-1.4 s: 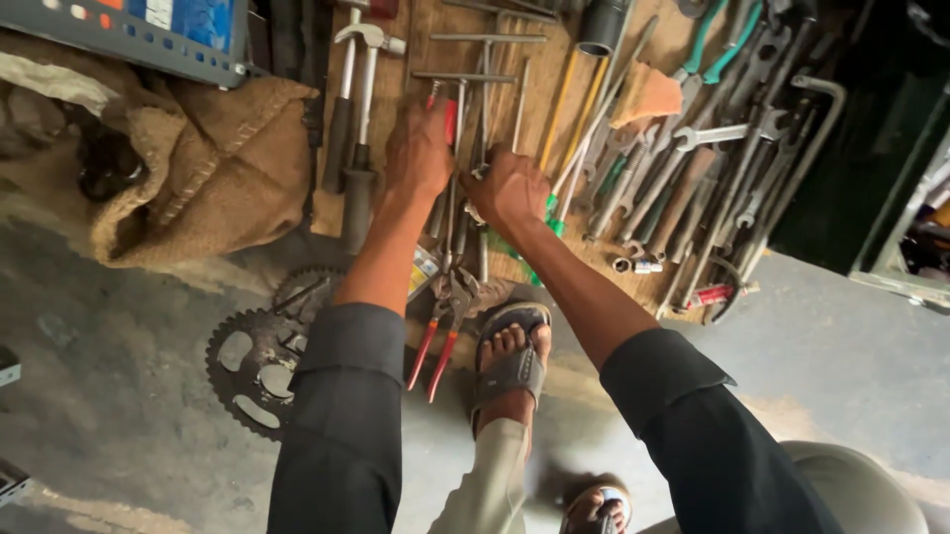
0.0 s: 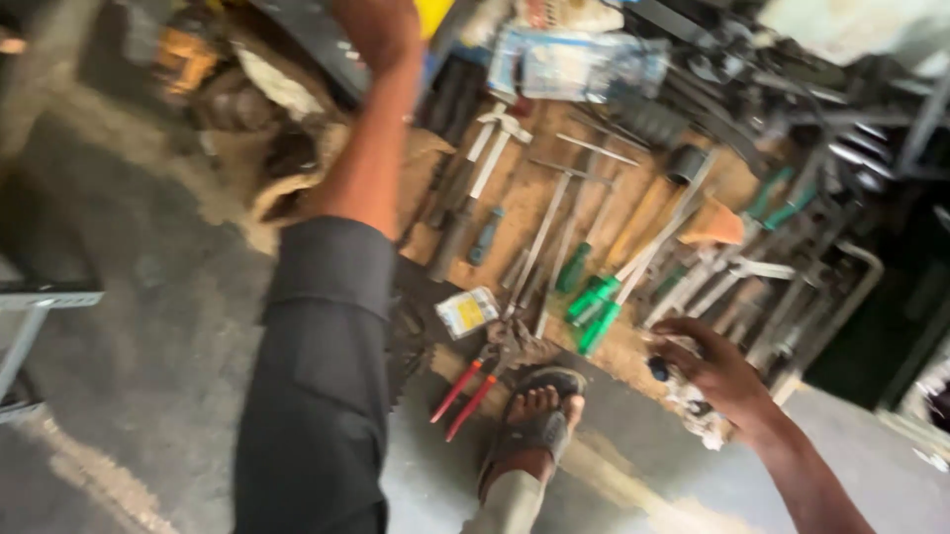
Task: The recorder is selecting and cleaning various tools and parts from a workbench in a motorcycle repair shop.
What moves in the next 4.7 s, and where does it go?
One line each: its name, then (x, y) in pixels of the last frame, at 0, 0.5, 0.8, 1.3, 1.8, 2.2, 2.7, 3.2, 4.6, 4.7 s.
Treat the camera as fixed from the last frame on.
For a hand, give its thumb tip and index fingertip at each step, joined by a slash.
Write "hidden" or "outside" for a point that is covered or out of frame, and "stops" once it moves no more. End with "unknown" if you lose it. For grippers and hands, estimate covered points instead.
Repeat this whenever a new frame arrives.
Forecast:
dirty white rag: (695, 408) (692, 379) (706, 377) (607, 343) (562, 233) (560, 228) (573, 218) (575, 211) (626, 219) (619, 226)
short green screwdriver: (576, 263) (576, 263) (576, 263) (576, 263) (623, 180) (579, 255) stops
steel T-handle wrench: (543, 223) (543, 223) (543, 223) (543, 223) (560, 168) (561, 173) (558, 165) (577, 169) (571, 209) (571, 209)
steel T-handle wrench: (561, 223) (561, 223) (561, 223) (561, 223) (561, 223) (586, 162) (589, 159) (600, 156) (604, 162) (612, 163)
long steel T-handle wrench: (558, 267) (558, 267) (558, 267) (558, 267) (558, 267) (579, 250) (583, 243) (595, 247) (653, 186) (659, 184)
right hand: (660, 341)/(655, 331) (662, 320)/(658, 313) (679, 315)/(666, 308) (574, 293)/(575, 289) (576, 211)/(591, 201) (573, 198)/(587, 206) (580, 193)/(599, 197) (583, 184)/(606, 188) (619, 221)/(625, 208) (620, 221)/(626, 210)

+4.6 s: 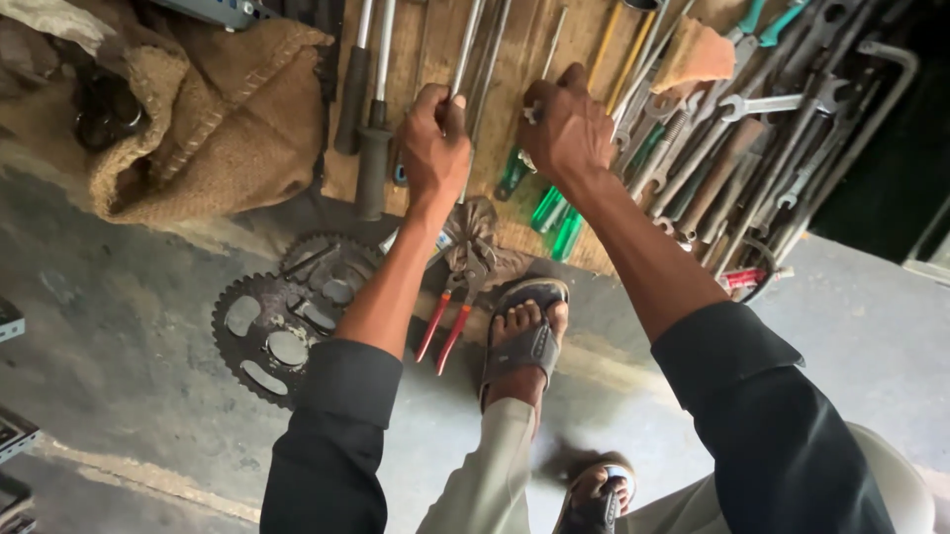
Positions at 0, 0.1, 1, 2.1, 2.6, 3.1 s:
dirty white rag: (531, 116) (527, 126) (555, 133) (582, 92) (564, 136) (660, 357)
short green screwdriver: (514, 172) (511, 173) (544, 175) (503, 282) stops
steel T-handle wrench: (466, 52) (477, 52) (444, 141) stops
long steel T-handle wrench: (488, 67) (498, 60) outside (470, 139) stops
left hand: (459, 98)/(455, 111) (467, 95)/(463, 107) (530, 50)/(528, 25) (526, 242)/(517, 242) unknown
right hand: (524, 120)/(526, 101) (525, 120)/(529, 103) (545, 141)/(555, 118) (577, 92)/(593, 63) (545, 137)/(575, 70) (632, 310)/(649, 259)

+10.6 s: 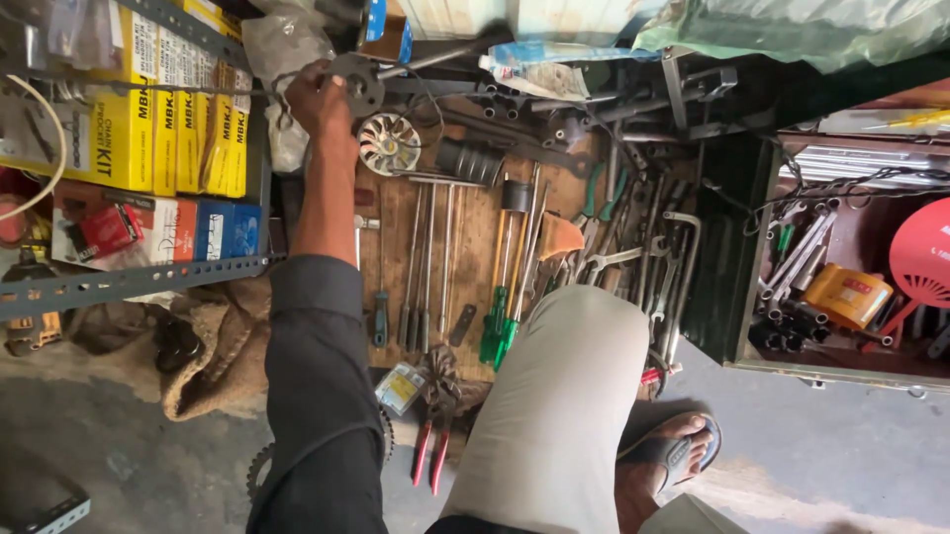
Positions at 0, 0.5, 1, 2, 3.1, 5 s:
dirty white rag: hidden hidden hidden (843, 442) (571, 170) (494, 87)
blue and white plastic packet: (564, 62) (564, 62) (564, 62) (564, 62) (564, 62) (484, 70)
small open blue cardboard box: (384, 33) (384, 33) (384, 33) (384, 33) (531, 155) (461, 257)
black round puller plate: (353, 83) (385, 94) (357, 109) (389, 72) (408, 74) hidden
left hand: (340, 78)/(333, 63) (379, 93)/(377, 77) (357, 110)/(348, 91) (397, 76)/(393, 52) (405, 90)/(398, 58) (399, 49)/(395, 55)

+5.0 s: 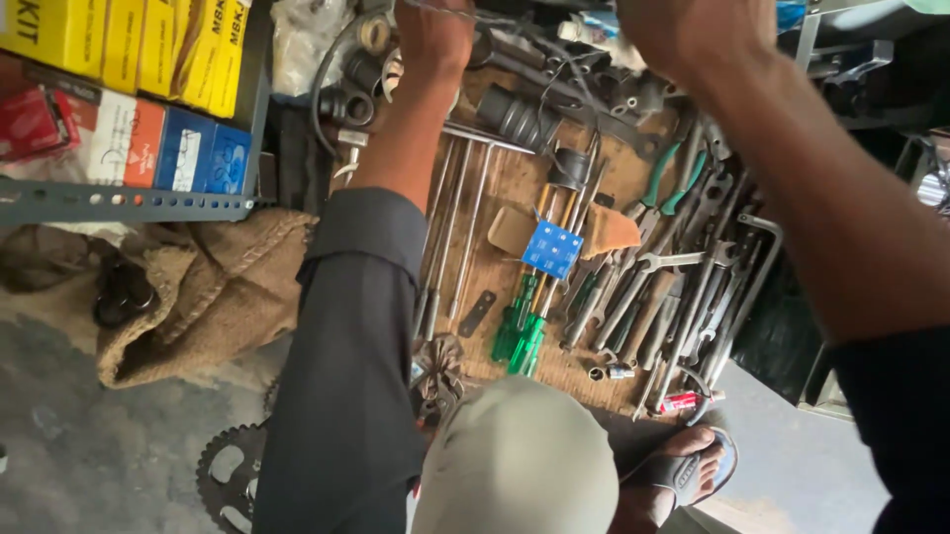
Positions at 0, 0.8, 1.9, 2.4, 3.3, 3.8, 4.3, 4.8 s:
dirty white rag: (623, 52) (571, 165) hidden hidden (601, 119) (558, 162) (479, 172) (575, 192)
blue and white plastic packet: (609, 27) (672, 9) stops
black round puller plate: hidden (426, 24) (465, 1) stops
silver finned pulley: (395, 77) (395, 77) (415, 122) (386, 124) (292, 85) (203, 48) (226, 20) (226, 20)
ribbed black cylinder: (518, 117) (518, 117) (518, 117) (518, 117) (518, 117) (518, 117) (435, 133) (432, 119)
dark metal tube socket: (365, 71) (365, 71) (365, 71) (365, 71) (365, 71) (365, 71) (297, 110) (348, 72)
left hand: outside/(454, 5) (452, 31)/(415, 2) (393, 130)/(383, 105) (374, 132)/(369, 126) unknown
right hand: outside/(647, 30) (541, 145)/(583, 84) (672, 58)/(677, 38) (614, 104)/(592, 32) (588, 126)/(582, 106) (531, 153)/(555, 132) (447, 162)/(473, 138) (491, 188)/(484, 155)

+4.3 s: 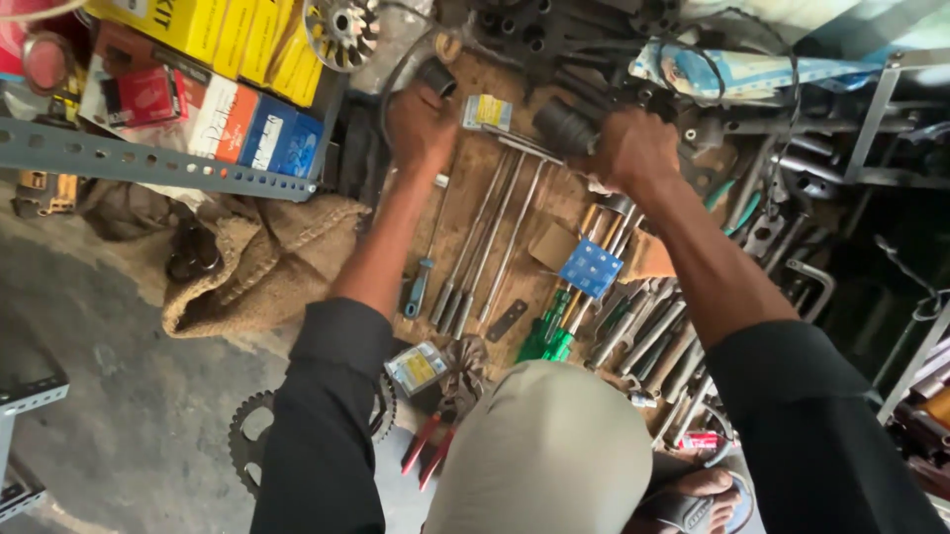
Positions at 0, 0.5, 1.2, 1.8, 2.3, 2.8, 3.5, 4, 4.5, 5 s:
dirty white rag: (606, 185) (743, 260) outside outside outside outside outside (940, 446) (939, 439) (931, 427)
ribbed black cylinder: (567, 128) (602, 132) (802, 156) stops
wide dark metal sleeve: hidden hidden (701, 191) outside outside (705, 58) stops
dark metal tube socket: (435, 77) (508, 48) outside hidden hidden hidden hidden hidden hidden hidden
short steel socket: hidden hidden (486, 42) hidden hidden (523, 18) (520, 21) (512, 34) (495, 37) (483, 19)
left hand: (455, 99)/(444, 98) (543, 58)/(495, 17) (721, 217)/(710, 165) outside (593, 12)/outside (514, 42)/outside (496, 33)/(484, 18) (492, 69)/(498, 40) (486, 56)/(493, 36) (424, 67)/(431, 36)
right hand: (574, 165)/(610, 144) (642, 230)/(638, 183) (871, 403)/(864, 355) (873, 395)/(867, 351) (858, 390)/(855, 358) (857, 399)/(855, 369) (880, 399)/(865, 363) (845, 386)/(843, 363) (852, 382)/(850, 365) (848, 374)/(844, 355)

